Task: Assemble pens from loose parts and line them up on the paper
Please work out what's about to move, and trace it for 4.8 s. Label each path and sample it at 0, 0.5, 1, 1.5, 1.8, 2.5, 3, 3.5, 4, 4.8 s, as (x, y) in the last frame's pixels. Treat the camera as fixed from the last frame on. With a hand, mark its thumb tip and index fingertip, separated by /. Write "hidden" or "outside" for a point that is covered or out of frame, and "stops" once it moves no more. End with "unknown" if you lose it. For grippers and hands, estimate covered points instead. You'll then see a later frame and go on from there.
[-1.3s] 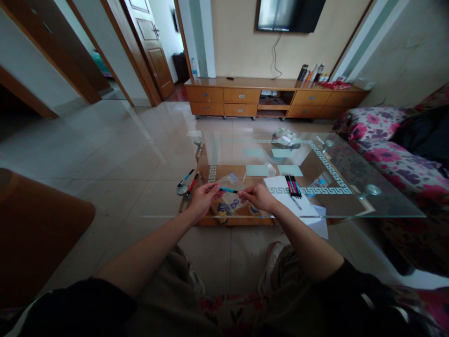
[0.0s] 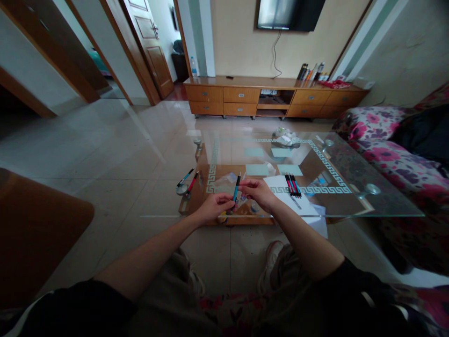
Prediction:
blue and black pen: (236, 189) (231, 186) (230, 188) (225, 187) (227, 189) (268, 180) (285, 181) (285, 182) stops
red pen barrel: (190, 186) (190, 186) (190, 186) (190, 186) (190, 186) (190, 186) (190, 186) (190, 186) (193, 183) (222, 186)
black pen grip section: (196, 175) (196, 175) (196, 175) (196, 175) (196, 175) (196, 175) (196, 175) (196, 175) (197, 174) (234, 182)
left hand: (236, 203)/(235, 200) (234, 199)/(235, 197) (233, 197)/(234, 197) (233, 198)/(233, 197) (235, 203)/(233, 203) (235, 207)/(235, 203) (234, 206)/(235, 204) (234, 206)/(235, 205) (196, 182)/(197, 181) (218, 189)/(221, 187)
right hand: (239, 188)/(239, 185) (235, 197)/(235, 196) (236, 202)/(232, 193) (236, 201)/(236, 200) (236, 200)/(237, 202) (271, 186)/(274, 187) (287, 188)/(296, 186) (288, 188)/(296, 186) (278, 183)/(280, 184) (247, 193)/(248, 187)

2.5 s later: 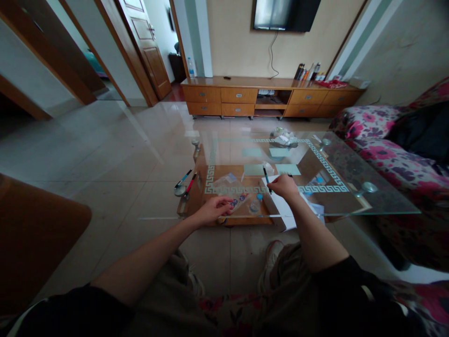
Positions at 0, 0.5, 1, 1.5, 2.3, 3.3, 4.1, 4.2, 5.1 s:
blue and black pen: (267, 180) (284, 181) (284, 181) stops
red pen barrel: (189, 187) (189, 187) (189, 187) (191, 184) (220, 186) (228, 191) stops
black pen grip section: (194, 176) (194, 176) (194, 176) (195, 175) (232, 182) (242, 191) stops
left hand: (234, 207)/(234, 203) (233, 207)/(234, 205) (233, 207)/(234, 205) (194, 183)/(195, 182) (216, 189)/(220, 188) (223, 195)/(226, 191) stops
right hand: (269, 185)/(273, 187) (286, 188)/(294, 185) (287, 188)/(295, 185) (277, 183)/(278, 184) (245, 193)/(247, 187) (244, 183)/(246, 198) (242, 185)/(245, 196) (242, 185)/(245, 196) (239, 190)/(241, 198)

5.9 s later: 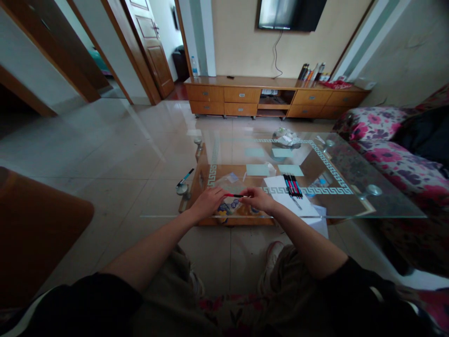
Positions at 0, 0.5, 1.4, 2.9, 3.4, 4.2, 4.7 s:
red pen barrel: (229, 195) (228, 195) (223, 193) (222, 193) (219, 191) (215, 184) (219, 190)
black pen grip section: (239, 196) (237, 195) (240, 188) (243, 198) (243, 194) (243, 187) (250, 183)
thin white pen refill: hidden hidden (232, 190) (235, 189) (227, 185) (223, 177) (227, 185)
left hand: (227, 198)/(229, 197) (225, 198)/(231, 194) (222, 198)/(233, 190) (221, 197)/(233, 189) (223, 195)/(230, 185) (218, 188)/(223, 178) (224, 192)/(232, 183)
right hand: (237, 198)/(240, 198) (239, 196)/(241, 196) (244, 187)/(245, 186) (255, 184)/(254, 181) (232, 203)/(231, 200) (247, 190)/(249, 190) (245, 183)/(246, 182)

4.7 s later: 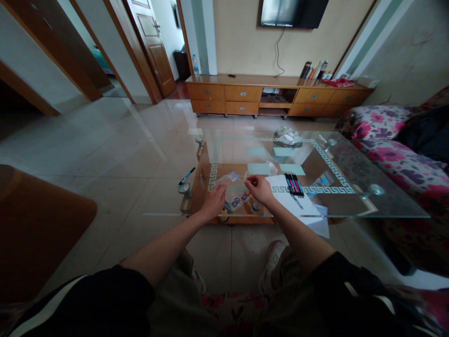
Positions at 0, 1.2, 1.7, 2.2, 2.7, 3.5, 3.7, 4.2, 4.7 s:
red pen barrel: (220, 188) (229, 196) (227, 197) (227, 195) (223, 192) (229, 196) (230, 197) (230, 198) (228, 195)
thin white pen refill: (228, 183) (250, 186) (247, 188) (247, 189) (248, 191) (248, 194) (248, 194) (248, 194) hidden
left hand: (225, 191)/(233, 182) (232, 196)/(234, 192) (230, 194)/(230, 194) (228, 191)/(228, 187) (228, 194)/(227, 188) (228, 199)/(229, 189) (231, 209)/(233, 190) (229, 207)/(233, 192) (229, 203)/(232, 188)
right hand: (247, 182)/(248, 181) (253, 179)/(252, 181) (249, 190)/(248, 191) (249, 190)/(249, 191) (252, 188)/(252, 188) (258, 189)/(257, 188) (253, 196)/(252, 194) (251, 196)/(252, 195) (244, 199)/(238, 194)

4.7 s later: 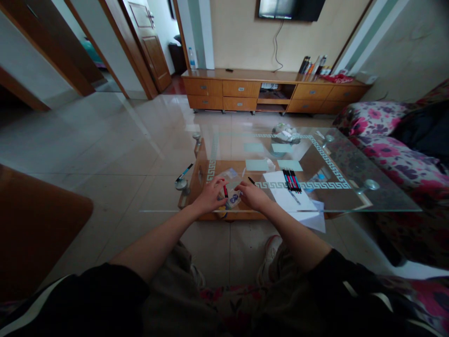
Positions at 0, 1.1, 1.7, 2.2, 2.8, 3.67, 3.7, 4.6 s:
red pen barrel: (225, 191) (222, 182) (221, 183) (223, 183) (225, 188) stops
left hand: (227, 199)/(230, 184) (224, 183)/(221, 177) (223, 182)/(220, 177) (225, 184)/(223, 176) (228, 190)/(232, 186) (231, 192)/(233, 187) (231, 192)/(233, 186) (229, 190)/(228, 184)
right hand: (242, 195)/(236, 190) (237, 196)/(234, 198) (239, 195)/(234, 195) (241, 189)/(235, 188) (238, 183)/(236, 179) (235, 184)/(234, 180) (235, 184)/(234, 180) (248, 192)/(248, 192)

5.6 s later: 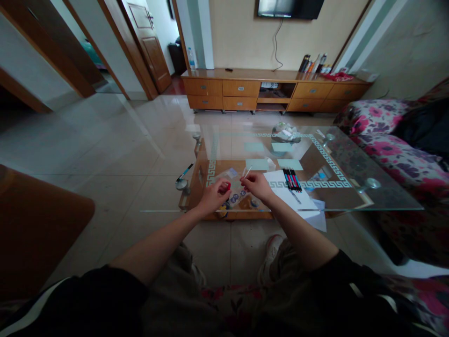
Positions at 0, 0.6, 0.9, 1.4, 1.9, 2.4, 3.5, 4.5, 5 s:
thin white pen refill: (245, 175) (242, 176) (242, 175) (240, 179) (240, 179) (240, 181) hidden (237, 183) (237, 183)
right hand: (241, 181)/(242, 184) (239, 179)/(238, 183) (238, 178)/(237, 180) (236, 181)/(236, 181) (237, 181)/(237, 179) (236, 183)/(239, 185) (250, 189)/(245, 189) (242, 175)/(243, 174) (241, 177)/(243, 175)

